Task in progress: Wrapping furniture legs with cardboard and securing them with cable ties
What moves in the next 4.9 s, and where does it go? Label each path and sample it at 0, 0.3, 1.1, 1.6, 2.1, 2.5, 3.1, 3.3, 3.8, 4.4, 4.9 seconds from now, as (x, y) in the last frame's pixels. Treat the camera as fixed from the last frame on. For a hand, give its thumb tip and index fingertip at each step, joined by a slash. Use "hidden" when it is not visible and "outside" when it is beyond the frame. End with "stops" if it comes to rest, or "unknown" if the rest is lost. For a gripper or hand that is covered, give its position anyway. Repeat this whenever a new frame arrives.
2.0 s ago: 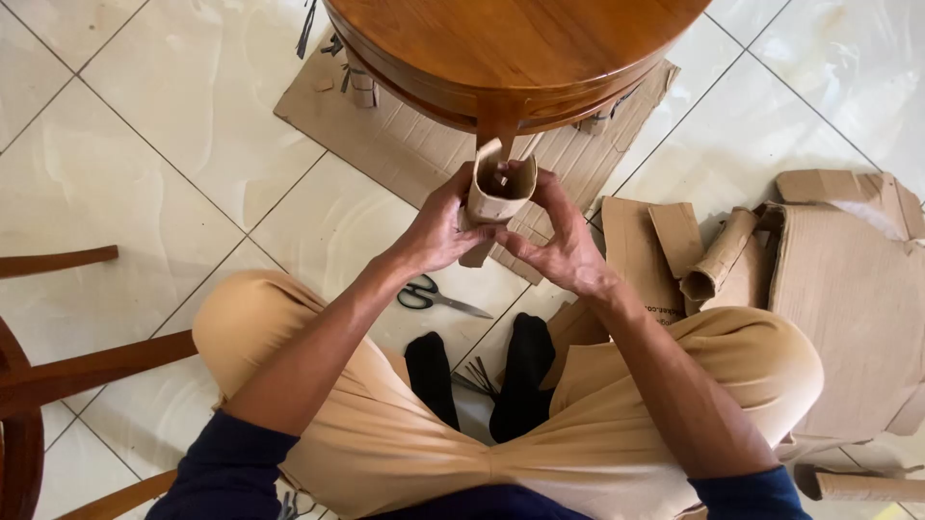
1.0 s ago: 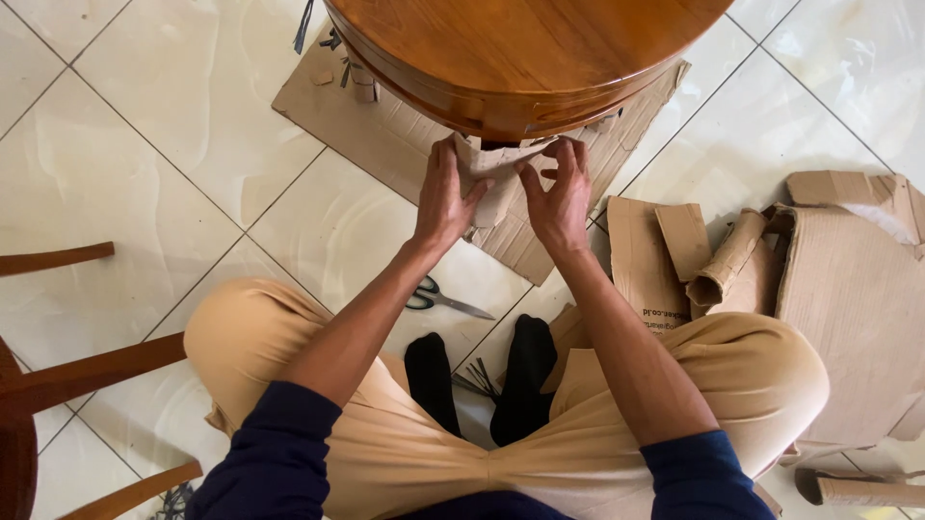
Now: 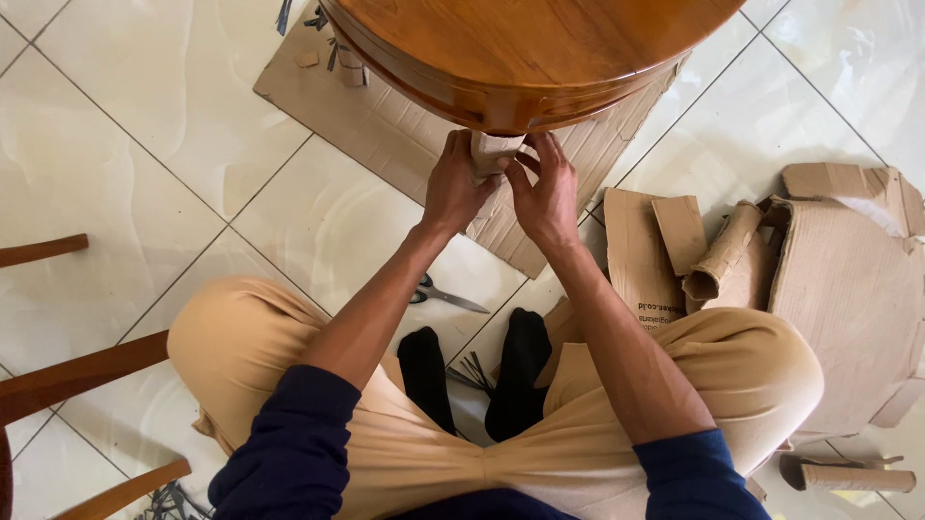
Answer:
curled cardboard sleeve: (493, 159) (494, 160) (503, 156) (469, 165) (341, 420) stops
left hand: (501, 183)/(479, 140) (499, 184)/(482, 127) (498, 190)/(492, 149) (496, 224)/(447, 174) outside/(303, 489) outside outside outside (346, 483)/(350, 482) outside outside
right hand: (500, 157)/(519, 118) (505, 161)/(521, 117) (463, 152)/(493, 118) (514, 119)/(585, 100) (243, 515)/(235, 517) outside outside outside outside outside outside

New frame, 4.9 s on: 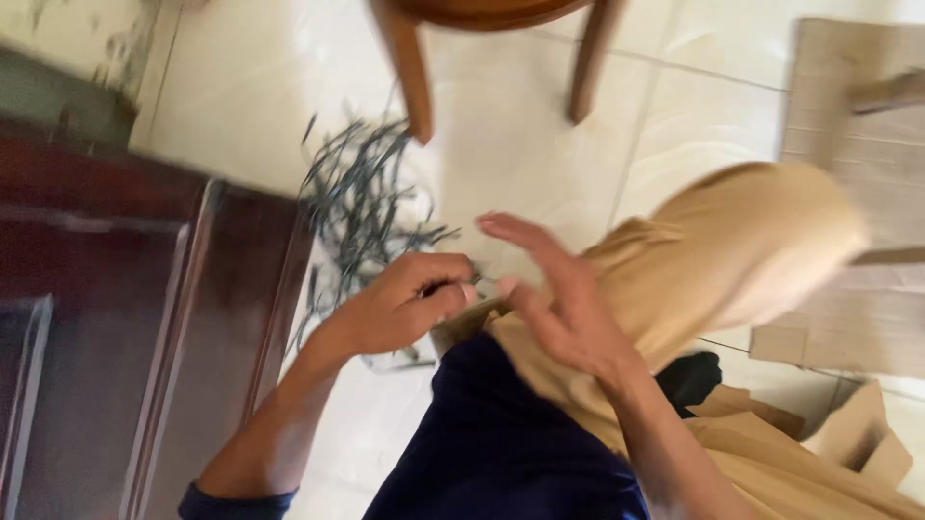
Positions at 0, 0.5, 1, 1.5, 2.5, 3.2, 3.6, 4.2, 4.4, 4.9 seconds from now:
curled cardboard sleeve: (889, 256) (889, 256) (889, 256) outside outside outside outside outside outside outside
dark plastic tie strip: (480, 277) (896, 231) outside outside outside outside outside outside outside outside
left hand: (462, 285)/(449, 313) (805, 191)/(762, 225) outside outside outside outside outside outside outside outside
right hand: (507, 280)/(486, 227) outside outside outside outside outside outside outside outside outside

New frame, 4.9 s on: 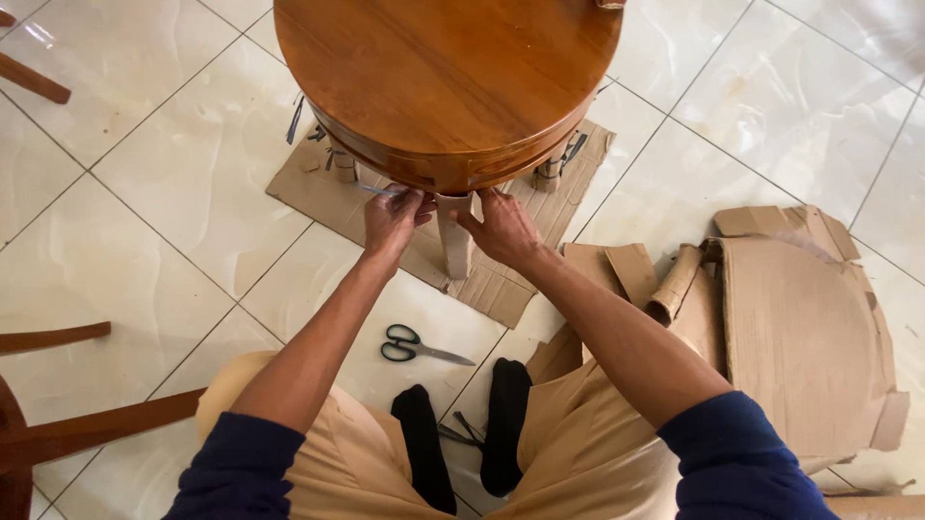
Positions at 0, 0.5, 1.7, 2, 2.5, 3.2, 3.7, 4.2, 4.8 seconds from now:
dark plastic tie strip: (412, 196) (430, 210) (426, 212) (430, 224) (439, 229) (428, 216) (442, 227) (450, 220) (448, 216)
left hand: (420, 190)/(418, 191) (429, 213)/(429, 208) (410, 248)/(413, 251) (422, 257)/(427, 252) (438, 264)/(444, 259) (448, 260)/(452, 259) (433, 232)/(432, 231) (448, 230)/(448, 218) (456, 218)/(463, 235)
right hand: (456, 214)/(471, 191) (471, 215)/(473, 217) (484, 236)/(465, 226) (468, 233)/(461, 230) (456, 231)/(455, 224) (454, 230)/(441, 221) (456, 233)/(443, 229) (459, 232)/(449, 226) (457, 228)/(457, 227)

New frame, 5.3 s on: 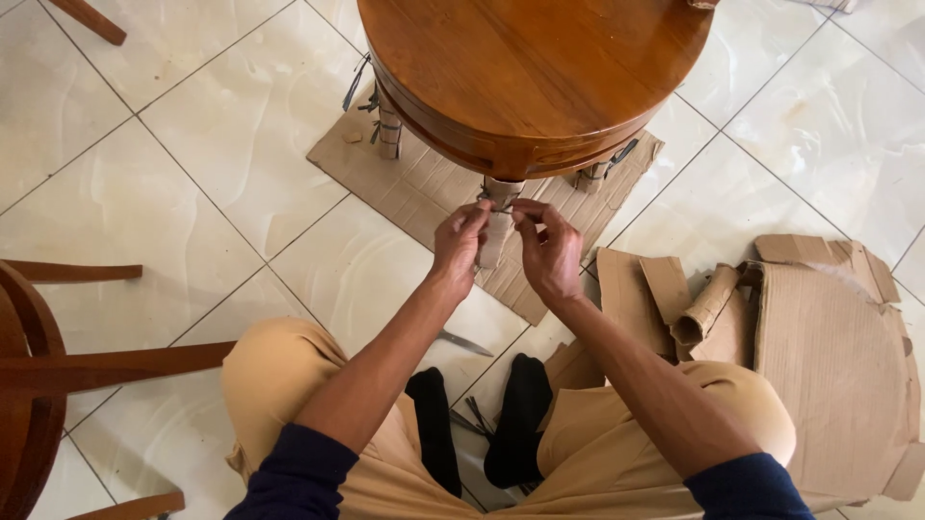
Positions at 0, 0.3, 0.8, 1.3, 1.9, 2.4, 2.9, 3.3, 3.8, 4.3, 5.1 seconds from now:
dark plastic tie strip: (500, 209) (502, 208) (503, 195) (503, 198) (512, 195) (517, 196) (512, 203) (508, 210) (511, 210) (512, 205) (504, 215)
left hand: (489, 200)/(491, 205) (470, 202)/(474, 205) (435, 183)/(445, 196) (440, 179)/(446, 196) (506, 206)/(495, 212) (499, 206)/(501, 207) (511, 204)/(506, 202) (517, 206)/(506, 203) (514, 204)/(508, 206) stops
right hand: (517, 211)/(515, 213) (536, 209)/(529, 217) (557, 192)/(543, 200) (558, 182)/(547, 191) (563, 179)/(551, 185) (545, 197)/(544, 188) (531, 203)/(522, 208) (513, 221)/(505, 224) (515, 218)/(508, 219) (525, 207)/(522, 205) (514, 210)/(507, 202)

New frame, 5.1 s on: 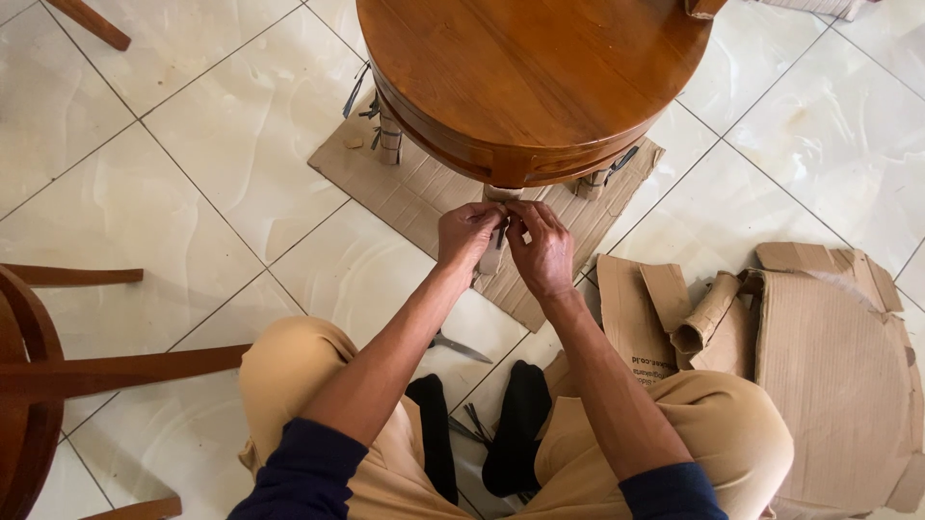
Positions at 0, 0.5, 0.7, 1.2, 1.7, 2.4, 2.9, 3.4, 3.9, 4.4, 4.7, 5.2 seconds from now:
dark plastic tie strip: (503, 220) (509, 202) (512, 201) (511, 202) (507, 204) (534, 210) stops
dark plastic tie strip: hidden hidden hidden hidden hidden hidden hidden hidden outside outside outside (520, 306)
left hand: (509, 211)/(502, 208) (496, 214)/(498, 202) (506, 216)/(507, 200) (498, 208)/(493, 206) (488, 204)/(482, 204) (480, 224)/(463, 207) (306, 512)/(294, 510) outside outside outside outside (497, 334)/(512, 340)
right hand: (513, 214)/(506, 207) (515, 208)/(510, 208) (519, 205)/(511, 207) (528, 199)/(517, 205) (536, 200)/(527, 202) (536, 230)/(552, 241) (339, 450)/(333, 448) (255, 502)/(260, 505) (259, 493)/(257, 500) outside outside (524, 300)/(529, 319)

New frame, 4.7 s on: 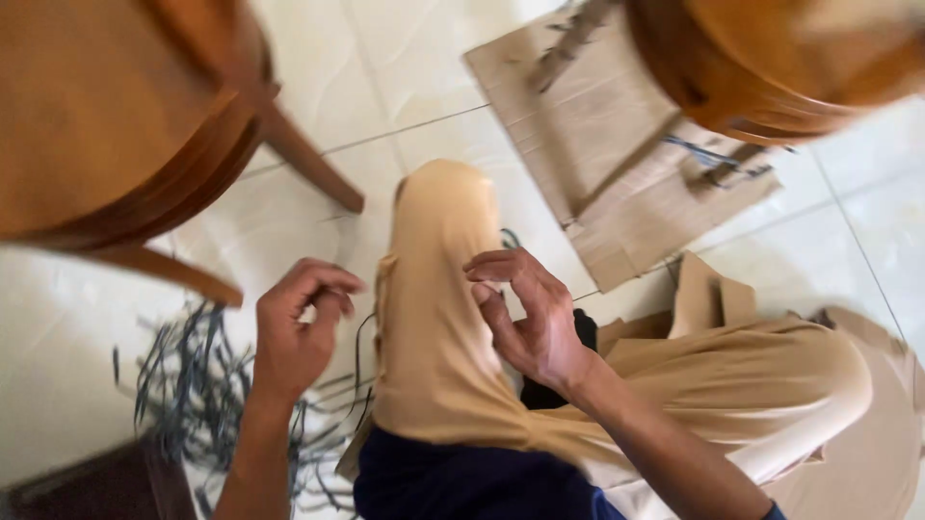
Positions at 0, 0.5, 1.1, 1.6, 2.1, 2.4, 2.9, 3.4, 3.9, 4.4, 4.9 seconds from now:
dark plastic tie strip: (338, 253) (682, 189) (631, 204) (655, 197) (674, 179) (616, 150) (627, 145) (629, 172) stops
left hand: (336, 289)/(363, 289) (653, 204)/(666, 211) (610, 197)/(600, 206) (595, 156)/(594, 166) (609, 153)/(611, 148) (622, 138)/(622, 141) (609, 149)/(610, 155) (608, 163)/(609, 168) (601, 173)/(608, 179) (599, 189)/(605, 192) (609, 191)/(614, 198)
right hand: (481, 281)/(470, 275) (688, 186)/(679, 207) (660, 215)/(657, 214) (674, 224)/(670, 230) (683, 166)/(681, 158) (657, 172)/(656, 179) (653, 189)/(639, 183) (641, 191)/(636, 186) (653, 172)/(647, 169) (655, 168)/(657, 165) (652, 164)/(653, 161)

